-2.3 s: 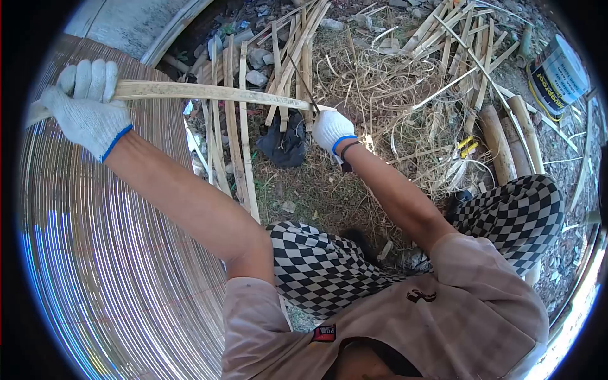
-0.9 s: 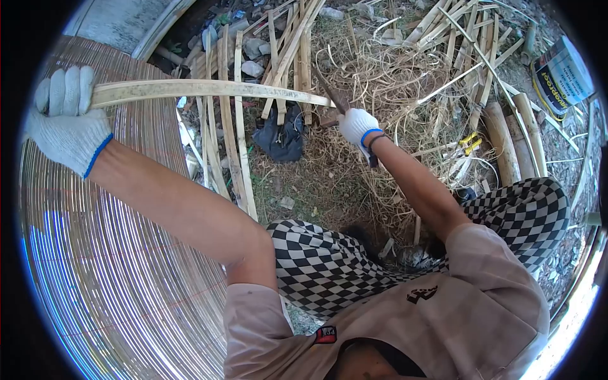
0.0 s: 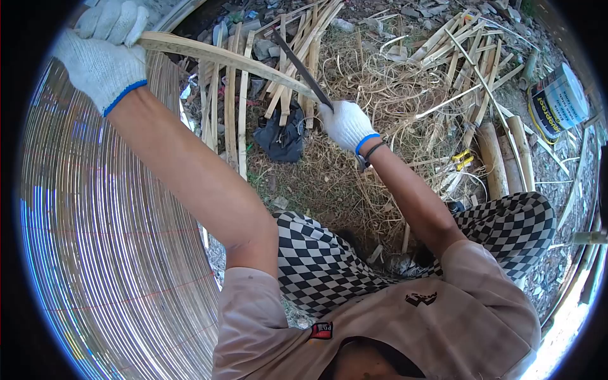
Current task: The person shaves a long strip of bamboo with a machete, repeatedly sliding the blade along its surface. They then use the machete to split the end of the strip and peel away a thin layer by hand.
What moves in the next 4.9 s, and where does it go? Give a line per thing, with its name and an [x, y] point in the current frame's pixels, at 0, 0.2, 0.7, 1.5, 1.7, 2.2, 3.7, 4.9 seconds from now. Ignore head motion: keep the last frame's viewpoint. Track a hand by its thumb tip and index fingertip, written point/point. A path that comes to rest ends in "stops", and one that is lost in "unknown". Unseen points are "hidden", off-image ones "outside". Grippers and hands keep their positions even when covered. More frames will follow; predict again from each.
thin shaved bamboo strip: [209, 53] [214, 53] [228, 67] [200, 61] [220, 56] [217, 76] [206, 85] [208, 88]
machete with metal handle: [313, 85] [311, 88] [326, 98] [351, 118] [315, 93] [291, 98] [314, 106] [339, 118]
right hand: [322, 109]/[325, 110] [322, 116]/[327, 116] [335, 119]/[344, 124] [355, 133]/[363, 143] [329, 119]/[337, 126] [312, 119]/[319, 125] [328, 124]/[335, 135] [350, 136]/[356, 141]

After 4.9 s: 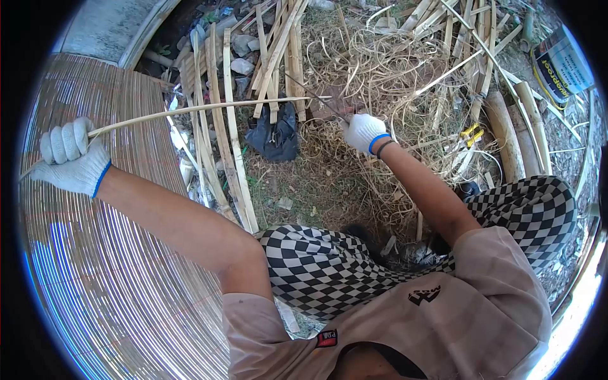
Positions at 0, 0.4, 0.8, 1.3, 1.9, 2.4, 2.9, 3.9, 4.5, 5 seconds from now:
thin shaved bamboo strip: [176, 112] [180, 113] [185, 57] [270, 25] [260, 25] [253, 11] [261, 6] [319, 13] [315, 43] [315, 43]
machete with metal handle: [331, 107] [353, 126] stops
left hand: [34, 175]/[57, 166] [42, 187]/[47, 180] [57, 172]/[57, 166] [84, 98]/[91, 84] [97, 113]/[108, 89] [95, 93]/[96, 78] [104, 78]/[106, 76] [559, 256]/[553, 239] [529, 206]/[528, 198] [553, 96]/[550, 95]
right hand: [344, 126]/[353, 130] [340, 124]/[351, 98] [348, 49]/[362, 43] [418, 67]/[411, 77] [440, 86]/[472, 97] [444, 87]/[463, 89] [438, 62]/[438, 39] [330, 44]/[340, 51] [388, 79]/[401, 64] [509, 52]/[513, 44]

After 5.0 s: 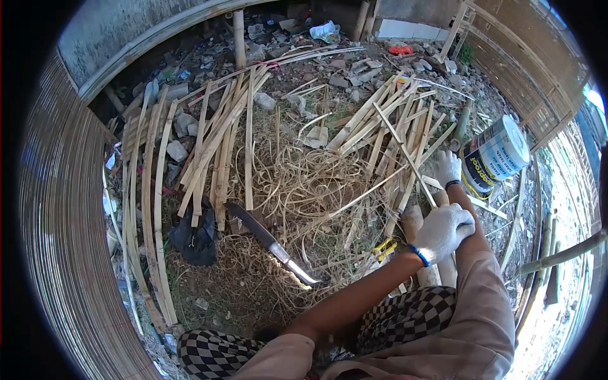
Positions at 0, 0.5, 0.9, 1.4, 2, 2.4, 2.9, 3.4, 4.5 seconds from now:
bamboo strip with a node: [418, 160] [421, 163] [424, 165] [405, 64] [148, 155] [118, 193] [105, 219] [102, 198] [89, 236]
left hand: [470, 230]/[467, 228] [446, 208]/[444, 207] [451, 214]/[446, 214] [266, 195]/[256, 187] unknown
right hand: [436, 164]/[441, 156] [417, 149]/[425, 155] [423, 151]/[427, 154] [397, 67]/[403, 65] [196, 175]/[201, 151] [179, 191]/[170, 168] [192, 182]/[185, 171] [212, 189]/[223, 165] [232, 209]/[245, 185]

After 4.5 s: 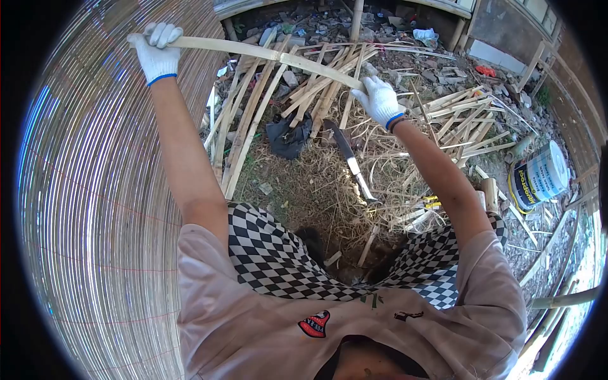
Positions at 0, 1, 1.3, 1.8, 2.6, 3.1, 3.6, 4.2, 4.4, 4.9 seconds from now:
machete with metal handle: [350, 158] [347, 157] [355, 135] [381, 73] [360, 66] [352, 51] [318, 50] [297, 51] [294, 56] [292, 63]
bamboo strip with a node: [261, 52] [239, 63] [246, 54] [263, 55] [276, 52] [272, 50] [268, 44] [267, 46] [263, 46] [262, 47]
left hand: [127, 35]/[150, 32] outside/[177, 0] outside outside outside outside outside outside outside outside
right hand: [353, 93]/[365, 84] [344, 175]/[357, 177] [350, 153]/[358, 154] [382, 46]/[378, 51] [354, 42]/[352, 48] [333, 60]/[334, 62] [315, 72]/[319, 70] [294, 72]/[301, 70] [292, 75]/[300, 71] [295, 84]/[302, 85]

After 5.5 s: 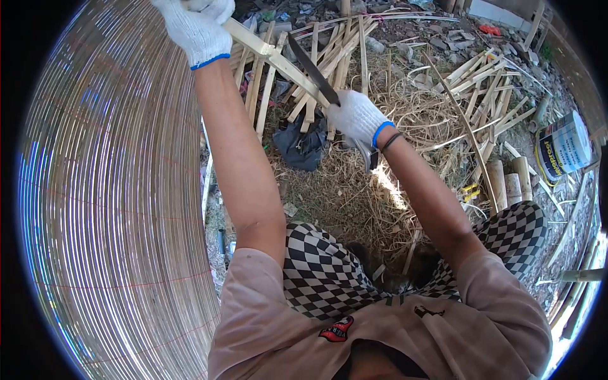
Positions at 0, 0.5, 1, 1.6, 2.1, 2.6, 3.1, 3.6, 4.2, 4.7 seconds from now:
machete with metal handle: [321, 82] [326, 34] [317, 45] [320, 52] [332, 62] [337, 91] [346, 102] [347, 115] [368, 143] [363, 141]
bamboo strip with a node: [266, 51] [281, 44] [283, 40] [296, 37] [306, 40] [289, 44] [275, 45] [269, 50] [288, 43] [258, 77]
left hand: outside outside outside outside outside outside outside/[197, 1] outside/[190, 9] outside [107, 20]/[125, 6]
right hand: [332, 108]/[336, 110] [327, 57]/[330, 56] [332, 79]/[337, 79] [331, 88]/[336, 89] [340, 105]/[345, 98] [335, 121]/[337, 119] [347, 132]/[351, 130] [348, 146]/[352, 141] [361, 158]/[369, 162] [367, 170]/[371, 167]

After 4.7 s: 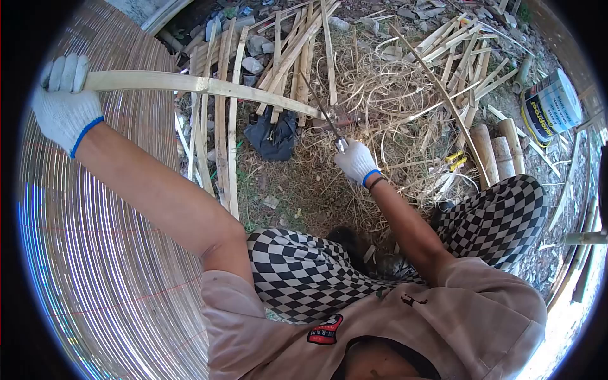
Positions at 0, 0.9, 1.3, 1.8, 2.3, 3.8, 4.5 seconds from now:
machete with metal handle: [331, 123] [308, 113] [335, 127] [284, 113] [281, 108] [302, 110] [331, 131]
right hand: [339, 154]/[344, 150] [334, 146]/[336, 139] [342, 157]/[345, 159] [320, 147]/[322, 140] [307, 152]/[310, 143] [318, 151]/[322, 151] [332, 159]/[335, 162]

